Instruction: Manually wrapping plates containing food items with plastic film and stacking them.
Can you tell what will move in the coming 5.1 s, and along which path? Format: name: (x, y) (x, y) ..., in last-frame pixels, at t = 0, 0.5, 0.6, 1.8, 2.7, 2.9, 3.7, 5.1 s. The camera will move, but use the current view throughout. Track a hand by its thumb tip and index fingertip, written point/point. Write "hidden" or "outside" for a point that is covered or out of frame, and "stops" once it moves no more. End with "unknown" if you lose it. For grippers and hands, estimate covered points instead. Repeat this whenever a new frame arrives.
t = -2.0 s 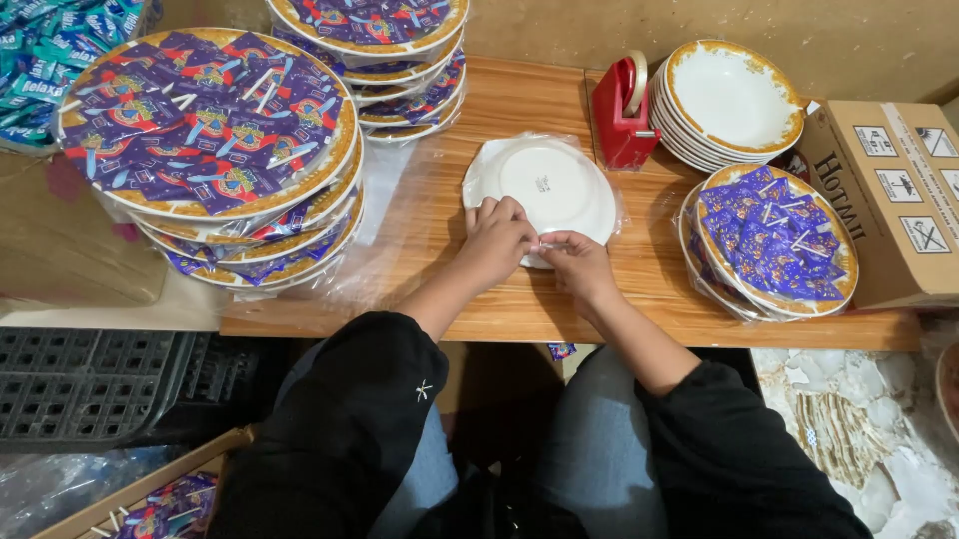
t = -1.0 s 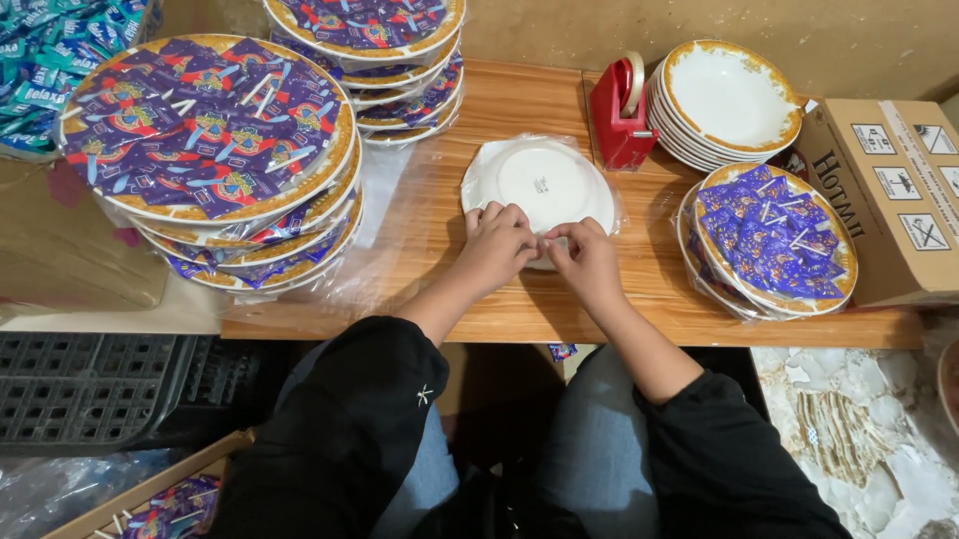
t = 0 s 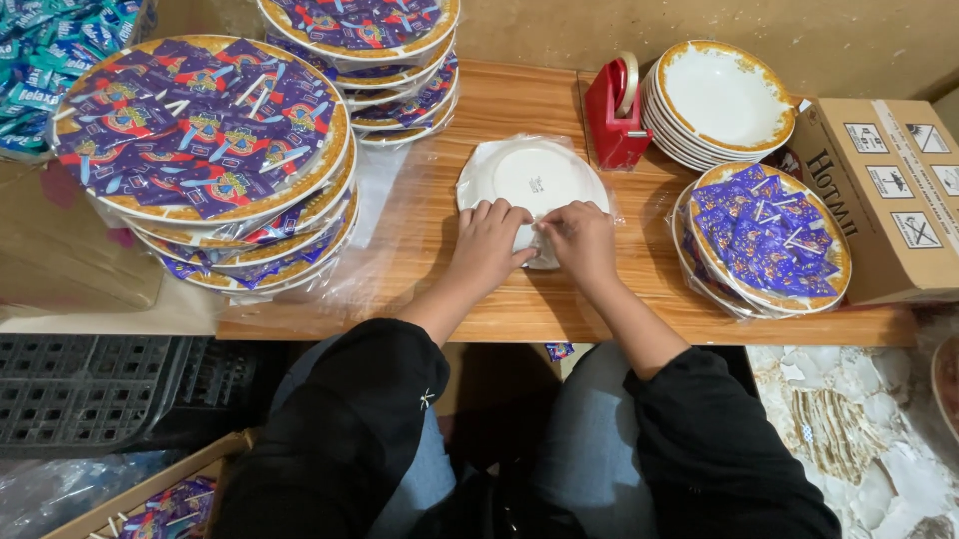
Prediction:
left hand: (530, 254)/(527, 222) (531, 250)/(526, 217) (531, 248)/(526, 218) (520, 258)/(507, 221) (525, 280)/(531, 256) (528, 290)/(531, 250) (535, 270)/(530, 266) (535, 262)/(538, 256)
right hand: (544, 225)/(545, 226) (540, 224)/(543, 222) (540, 225)/(544, 218) (615, 224)/(625, 207) (563, 269)/(563, 255) (567, 259)/(571, 261) (549, 281)/(552, 277) (549, 269)/(544, 255)

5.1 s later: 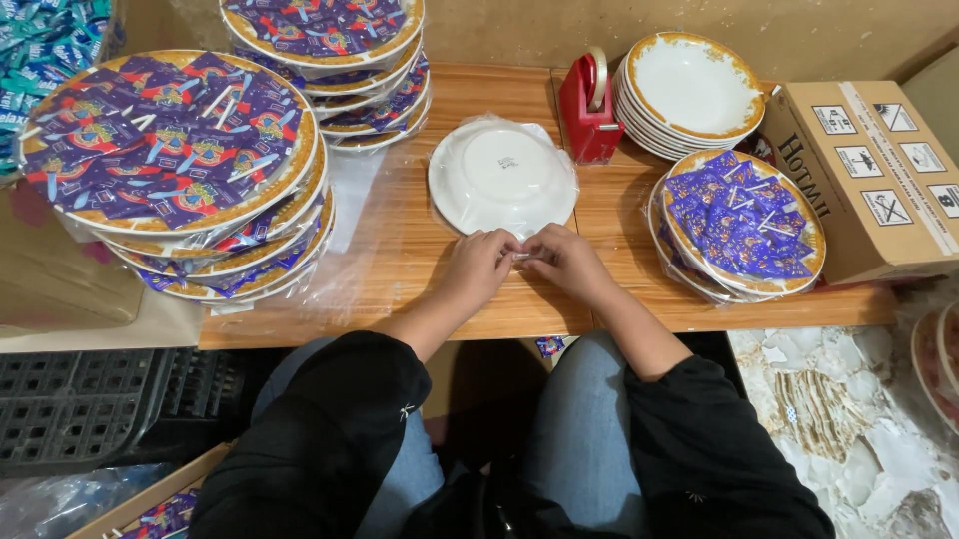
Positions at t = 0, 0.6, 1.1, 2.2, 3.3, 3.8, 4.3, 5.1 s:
left hand: (512, 258)/(515, 252) (511, 235)/(508, 234) (514, 238)/(510, 228) (508, 226)/(503, 234) (509, 227)/(501, 230) (509, 225)/(505, 212) stops
right hand: (527, 264)/(522, 250) (528, 235)/(529, 232) (524, 226)/(527, 223) (524, 226)/(525, 224) (525, 225)/(528, 224) (525, 228)/(545, 219) (629, 133)/(625, 129) (618, 112)/(627, 123)

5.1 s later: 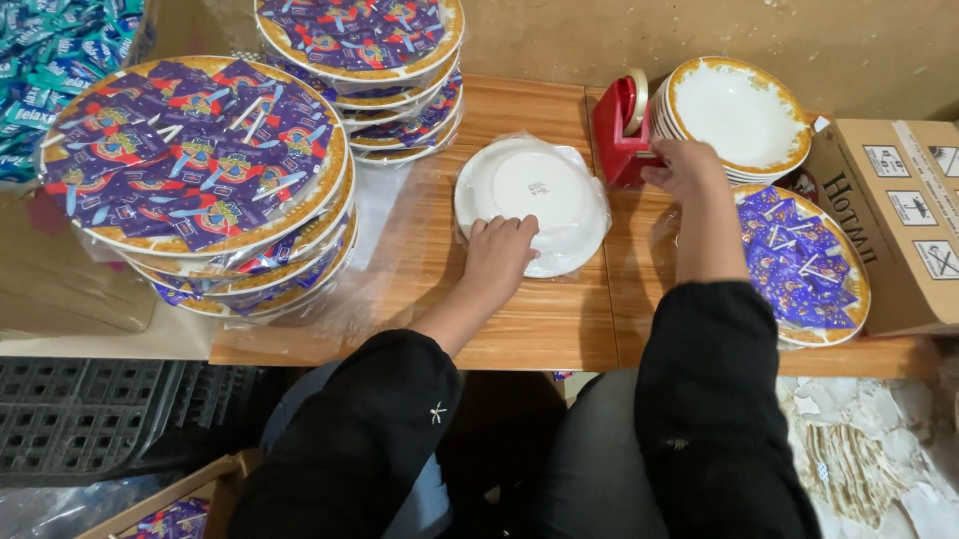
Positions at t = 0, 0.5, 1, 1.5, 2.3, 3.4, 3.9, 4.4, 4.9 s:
left hand: (533, 251)/(531, 237) (534, 252)/(532, 237) (534, 252)/(532, 237) (535, 250)/(532, 237) (538, 250)/(535, 235) (535, 255)/(537, 237) (535, 251)/(538, 239) (536, 251)/(537, 239) (492, 215)/(462, 187)
right hand: (659, 138)/(665, 150) (642, 166)/(651, 177) (637, 178)/(632, 185) (563, 254)/(551, 251) (543, 261)/(544, 248) (556, 245)/(553, 239) (547, 240)/(552, 236) (546, 236)/(554, 223) (585, 226)/(587, 205)

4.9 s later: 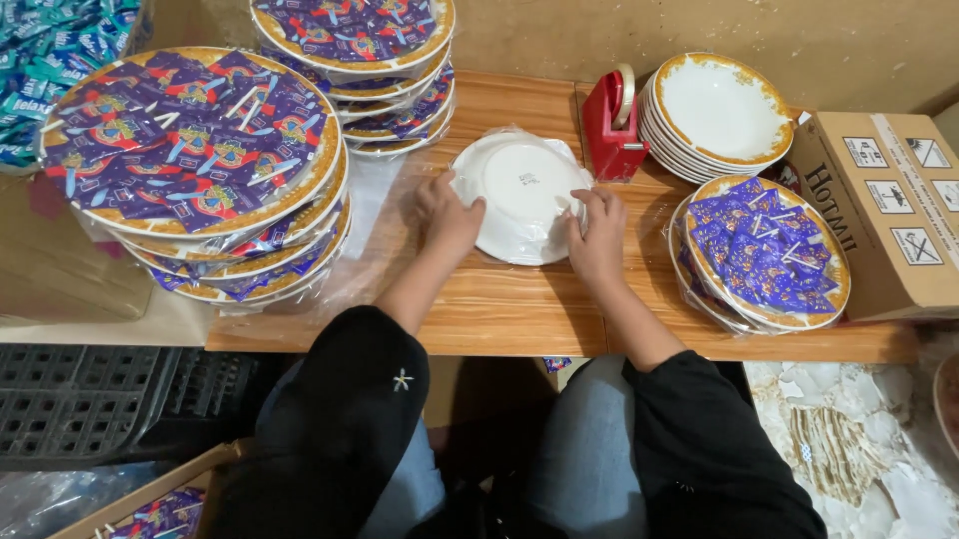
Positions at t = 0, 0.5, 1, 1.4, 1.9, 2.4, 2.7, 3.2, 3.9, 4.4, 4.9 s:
wrapped plate of purple candies: (521, 196) (527, 194) (584, 148) (600, 187) (757, 241) (789, 245) (779, 244) (788, 241) stops
left hand: (481, 205)/(452, 178) (460, 191)/(439, 192) (526, 207)/(511, 226) (515, 213)/(509, 193) (678, 216)/(660, 187) (756, 230)/(714, 194) (715, 232)/(674, 199) (745, 228)/(688, 207) (754, 230)/(712, 189) outside/(953, 325) outside
right hand: (572, 216)/(574, 195) (498, 255)/(530, 186) (654, 172)/(666, 158) (730, 208)/(670, 195) (814, 301)/(825, 293) (820, 301)/(824, 303) (838, 304)/(868, 307) (822, 287)/(876, 290) (919, 354)/outside outside outside

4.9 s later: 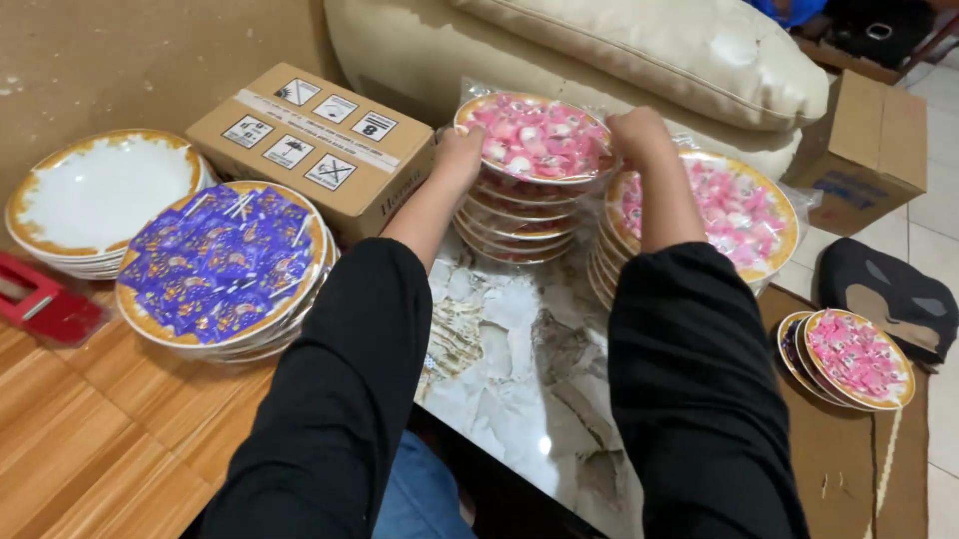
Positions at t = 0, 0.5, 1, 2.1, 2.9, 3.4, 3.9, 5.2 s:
wrapped plate of pink candies: (536, 138) (523, 119) (207, 287) (18, 490) stops
stack of pink candy plates: (523, 213) (523, 213) (523, 213) (523, 213) (523, 213) (534, 177) (517, 202) (469, 266)
left hand: (493, 131)/(471, 137) (470, 149)/(447, 133) (94, 369)/(71, 344) outside (458, 274)/(450, 261) (494, 238)/(483, 229) (476, 270)/(464, 259) (399, 366)/(408, 363)
right hand: (600, 129)/(615, 139) (593, 114)/(598, 120) (318, 243)/(331, 230) (103, 444)/(121, 410) (553, 250)/(550, 252) (545, 236)/(550, 244) (530, 273)/(541, 265) (469, 380)/(485, 357)

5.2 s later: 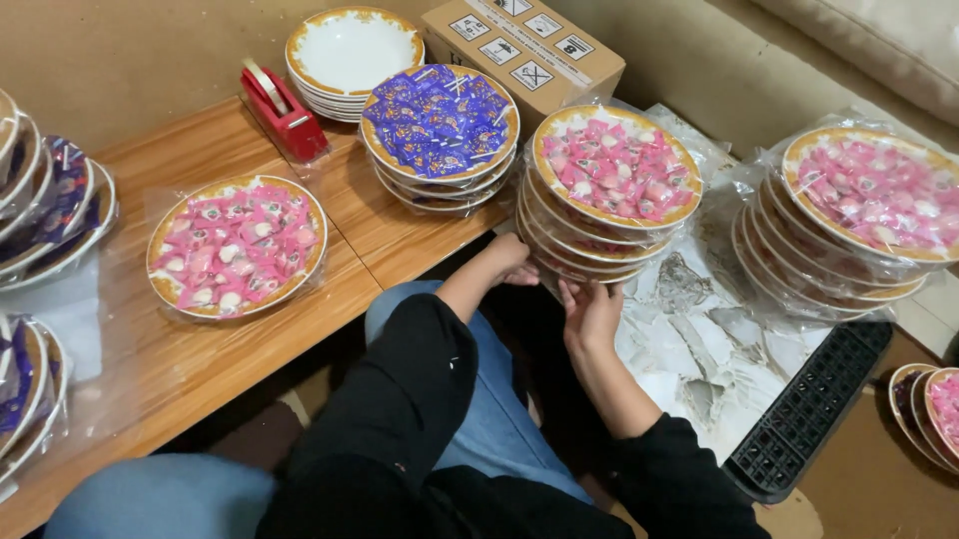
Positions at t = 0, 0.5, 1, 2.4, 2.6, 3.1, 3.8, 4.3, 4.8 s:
wrapped plate of pink candies: (237, 247) (237, 247) (253, 242) (232, 203) (208, 182) (278, 272) (277, 278) (288, 282) (294, 283)
left hand: (532, 249)/(533, 254) (259, 243)/(267, 239) (174, 284)/(164, 280) (162, 246)/(162, 228) (105, 208)/(119, 200) (174, 237)/(184, 248) (170, 232)/(186, 245) (169, 232)/(182, 247) (170, 238)/(175, 240)
right hand: (591, 276)/(606, 266) (465, 232)/(476, 207) (313, 233)/(346, 238) (291, 174)/(294, 163) (246, 146)/(231, 139) (287, 191)/(292, 205) (253, 177)/(284, 193) (126, 99)/(136, 94) (66, 94)/(95, 113)

